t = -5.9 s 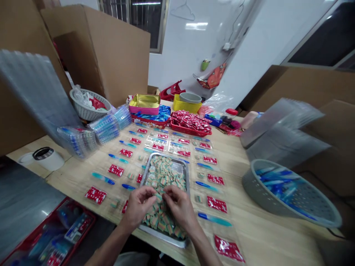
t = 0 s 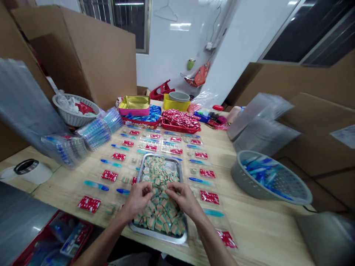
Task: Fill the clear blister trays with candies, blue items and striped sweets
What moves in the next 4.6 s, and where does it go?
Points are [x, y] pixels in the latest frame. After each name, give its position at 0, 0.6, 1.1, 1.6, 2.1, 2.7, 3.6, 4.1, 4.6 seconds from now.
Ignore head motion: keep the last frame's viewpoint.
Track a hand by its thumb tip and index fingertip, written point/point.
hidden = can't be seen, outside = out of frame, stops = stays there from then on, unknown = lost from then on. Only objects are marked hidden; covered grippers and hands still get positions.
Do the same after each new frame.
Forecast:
small stack of green-and-tan candy packets: [158, 191] [155, 196] [156, 195] [152, 196] [145, 199] [147, 200] [146, 203] stops
left hand: [152, 194]/[153, 195] [155, 196]/[153, 195] [154, 196]/[154, 195] [151, 198]/[150, 194] [143, 205]/[149, 201] [143, 208]/[148, 197] [142, 206]/[146, 207] [143, 206]/[146, 205] [141, 210]/[145, 206]
right hand: [165, 190]/[165, 194] [159, 196]/[158, 197] [156, 190]/[159, 193] [155, 196]/[156, 201] [157, 192]/[153, 193] [150, 199]/[148, 206] [151, 206]/[144, 207] stops

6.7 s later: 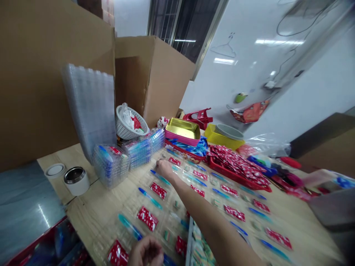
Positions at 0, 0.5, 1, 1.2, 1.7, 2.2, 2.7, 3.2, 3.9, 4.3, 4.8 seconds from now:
right hand: [157, 168]/[158, 168] [158, 165]/[159, 166] [205, 262]/[203, 260] outside outside outside outside outside outside outside outside

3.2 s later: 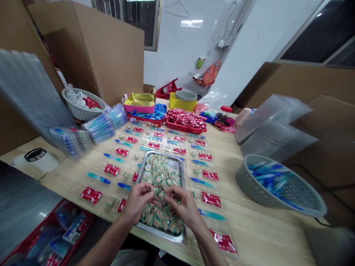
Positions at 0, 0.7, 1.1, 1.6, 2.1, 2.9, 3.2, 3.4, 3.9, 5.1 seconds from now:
small stack of green-and-tan candy packets: [158, 194] [159, 191] [157, 194] [158, 195] [158, 196] [156, 197] [156, 195] [155, 195] [153, 191] [112, 148]
left hand: [158, 192]/[154, 192] [157, 196]/[157, 190] [152, 199]/[159, 194] [154, 197]/[154, 197] [153, 200]/[156, 199] [149, 197]/[154, 196] [151, 201]/[154, 198] [151, 200]/[155, 196] [150, 197]/[153, 192] [109, 157]/[109, 148]
right hand: [165, 197]/[164, 197] [163, 198]/[159, 187] [163, 198]/[157, 196] [163, 199]/[157, 195] [163, 199]/[156, 195] [161, 200]/[159, 201] [163, 200]/[157, 195] [162, 199]/[155, 195] [157, 193]/[152, 194] [113, 146]/[112, 146]

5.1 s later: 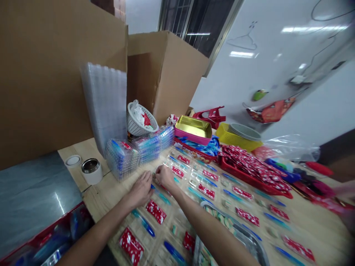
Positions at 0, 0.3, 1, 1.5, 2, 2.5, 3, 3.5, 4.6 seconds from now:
left hand: [153, 189]/[153, 175] [155, 189]/[155, 177] [158, 186]/[156, 180] [199, 248]/[198, 244] outside outside outside outside outside
right hand: [158, 175]/[156, 174] [156, 175]/[155, 175] [171, 177]/[166, 178] outside outside outside outside outside outside

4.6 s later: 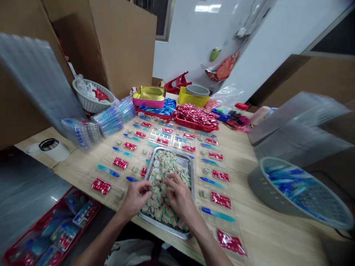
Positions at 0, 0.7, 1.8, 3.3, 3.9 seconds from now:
small stack of green-and-tan candy packets: [151, 188] [154, 194] [155, 195] [137, 188] [110, 155]
left hand: [151, 192]/[154, 188] [148, 199]/[153, 197] [150, 197]/[156, 197] [139, 196]/[142, 183] [101, 171]/[105, 161]
right hand: [169, 192]/[161, 187] [160, 200]/[152, 192] [161, 199]/[154, 188] [142, 190]/[140, 196] [111, 155]/[110, 156]

